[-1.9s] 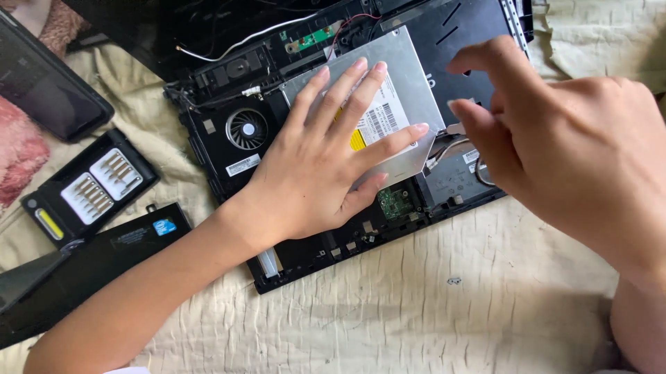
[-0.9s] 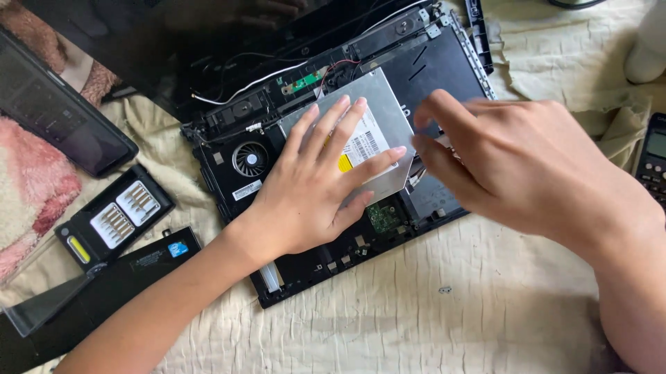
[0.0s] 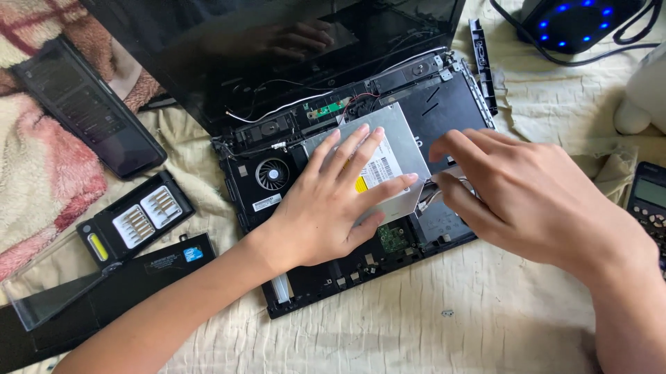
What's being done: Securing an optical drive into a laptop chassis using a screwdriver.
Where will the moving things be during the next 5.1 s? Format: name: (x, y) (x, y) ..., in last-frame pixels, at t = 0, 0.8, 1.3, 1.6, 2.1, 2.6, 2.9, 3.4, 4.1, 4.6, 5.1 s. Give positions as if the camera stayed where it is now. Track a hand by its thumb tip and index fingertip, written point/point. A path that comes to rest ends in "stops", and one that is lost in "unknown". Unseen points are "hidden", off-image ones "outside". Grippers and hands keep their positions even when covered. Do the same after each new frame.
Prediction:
white precision screwdriver: (454, 171) (462, 162) (452, 173) (448, 176) (455, 170) (454, 167) (446, 165) (464, 150) (486, 131) (538, 2) (468, 41)
left hand: (386, 212)/(414, 175) (380, 214)/(402, 177) (381, 215)/(405, 175) (383, 212)/(408, 176) (385, 211)/(411, 176) (381, 212)/(406, 179) (380, 212)/(405, 180) (380, 208)/(404, 176) (376, 215)/(343, 156) (390, 216)/(363, 154) (397, 219)/(375, 154)
right hand: (442, 179)/(447, 164) (440, 167)/(438, 141) (447, 177)/(439, 175) (444, 175)/(438, 186) (440, 174)/(435, 183) (442, 170)/(430, 173) (453, 175)/(426, 172) (460, 181)/(439, 169) (469, 106)/(493, 131) outside (438, 45)/(451, 55)

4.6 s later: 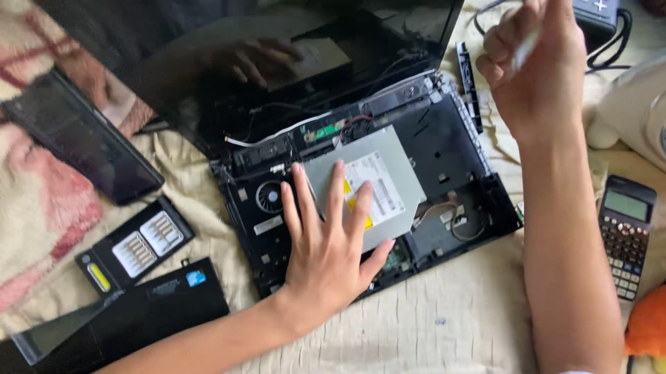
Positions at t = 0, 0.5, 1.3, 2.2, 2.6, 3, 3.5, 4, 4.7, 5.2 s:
white precision screwdriver: (524, 50) (459, 76) (440, 78) (431, 82) (432, 80) (455, 68) (382, 149) (390, 164) (379, 188) (379, 202)
left hand: (392, 241)/(365, 184) (398, 243)/(376, 184) (318, 125)/(312, 85) (345, 144)/(350, 133) (325, 123)/(337, 115) (298, 105)/(318, 103) (326, 117)/(346, 129) (340, 129)/(363, 143) (331, 126)/(353, 127) (328, 120)/(349, 121)
right hand: (528, 10)/(520, 36) (431, 78)/(443, 87) (419, 84)/(442, 95) (418, 87)/(426, 90) (423, 87)/(429, 89) (429, 58)/(444, 69) (358, 124)/(362, 134) (360, 135)/(377, 139) (376, 134)/(358, 139) (366, 136)/(348, 133)

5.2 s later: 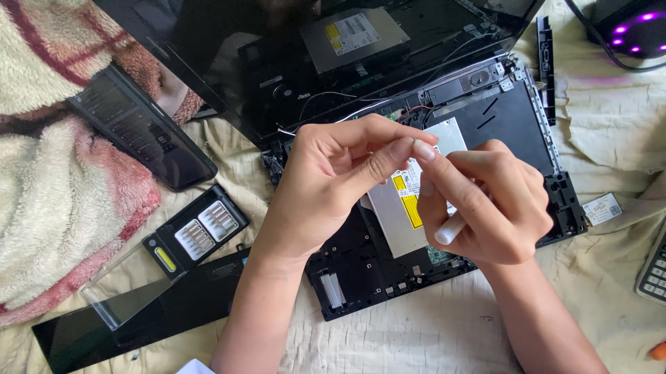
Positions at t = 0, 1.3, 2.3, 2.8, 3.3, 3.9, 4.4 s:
white precision screwdriver: (452, 228) (455, 227) (512, 155) (508, 158) (506, 162) (499, 162) (506, 160)
tiny metal screw: (413, 141) (414, 133) (433, 135) (431, 136) stops
left hand: (410, 147)/(429, 144) (412, 137)/(426, 136) (425, 143)/(436, 141) (423, 141)/(437, 143) stops
right hand: (440, 153)/(421, 150) (453, 153)/(418, 148) (505, 135)/(510, 143) (506, 133)/(505, 145) (496, 142)/(499, 149) (482, 147)/(493, 150) (501, 141)/(501, 146)

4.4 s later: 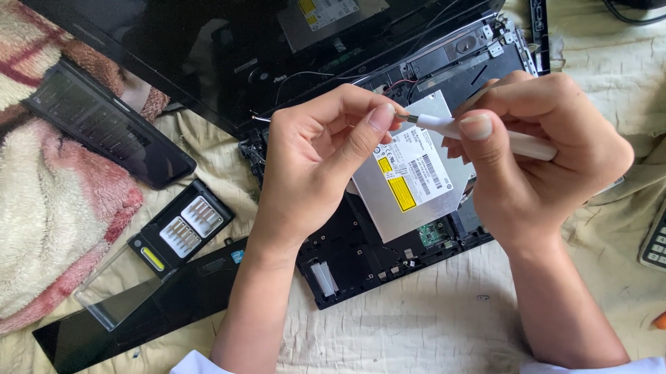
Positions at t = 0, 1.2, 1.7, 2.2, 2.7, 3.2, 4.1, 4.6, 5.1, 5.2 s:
white precision screwdriver: (483, 135) (457, 119) (466, 120) (483, 135) (490, 144) (488, 140) (382, 156) (337, 132) (326, 144) (328, 141)
tiny metal screw: (396, 117) (398, 121) (400, 123) (404, 126) (407, 130) (404, 128) hidden hidden hidden hidden
left hand: (385, 119)/(402, 120) (387, 119)/(403, 117) (395, 131)/(403, 122) (395, 125)/(408, 123) (397, 137)/(409, 126) (397, 140)/(404, 125) (315, 154)/(329, 138) (345, 163)/(331, 139) (348, 160)/(335, 151) (348, 160)/(334, 148)
right hand: (475, 114)/(479, 119) (479, 62)/(449, 112) (491, 67)/(467, 111) (522, 88)/(487, 120) (534, 105)/(507, 134) (528, 99)/(481, 124) (361, 173)/(367, 153) (324, 148)/(332, 145) (336, 137)/(325, 138) (336, 137)/(325, 137)

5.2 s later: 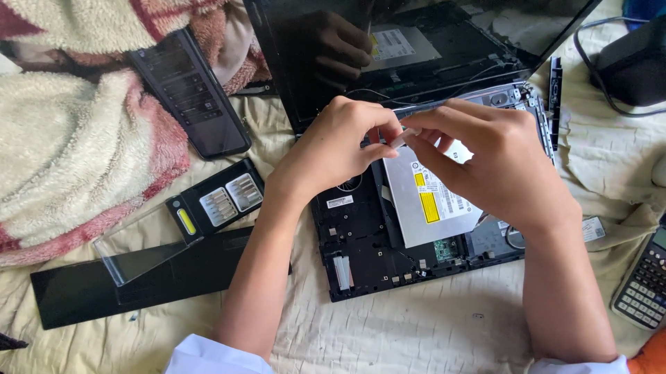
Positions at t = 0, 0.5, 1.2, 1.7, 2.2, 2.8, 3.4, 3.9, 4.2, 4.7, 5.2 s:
white precision screwdriver: (405, 136) (403, 138) (402, 141) (394, 147) (402, 143) (405, 142) (396, 148) (389, 152) (389, 155) (389, 160) hidden
left hand: (403, 161)/(394, 149) (401, 159)/(394, 150) (392, 157)/(388, 154) (412, 169)/(401, 141) (403, 156)/(400, 149) (415, 159)/(402, 158) (399, 178)/(394, 148) (391, 165)/(400, 156) (405, 171)/(393, 147) (388, 161)/(393, 140) (376, 183)/(347, 158)
right hand: (412, 135)/(405, 133) (410, 133)/(404, 133) (406, 136)/(406, 139) (384, 127)/(434, 149) (408, 139)/(414, 143) (386, 156)/(406, 136) (373, 141)/(429, 158) (416, 139)/(403, 150) (389, 136)/(406, 138) (393, 157)/(407, 155) (403, 154)/(413, 169)

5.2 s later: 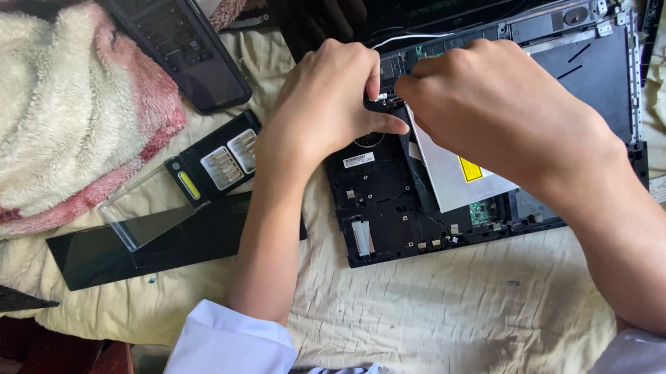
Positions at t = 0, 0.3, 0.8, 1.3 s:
right hand: (440, 95)/(452, 114) (434, 106)/(441, 108) (444, 92)/(449, 74) (439, 95)/(447, 72)

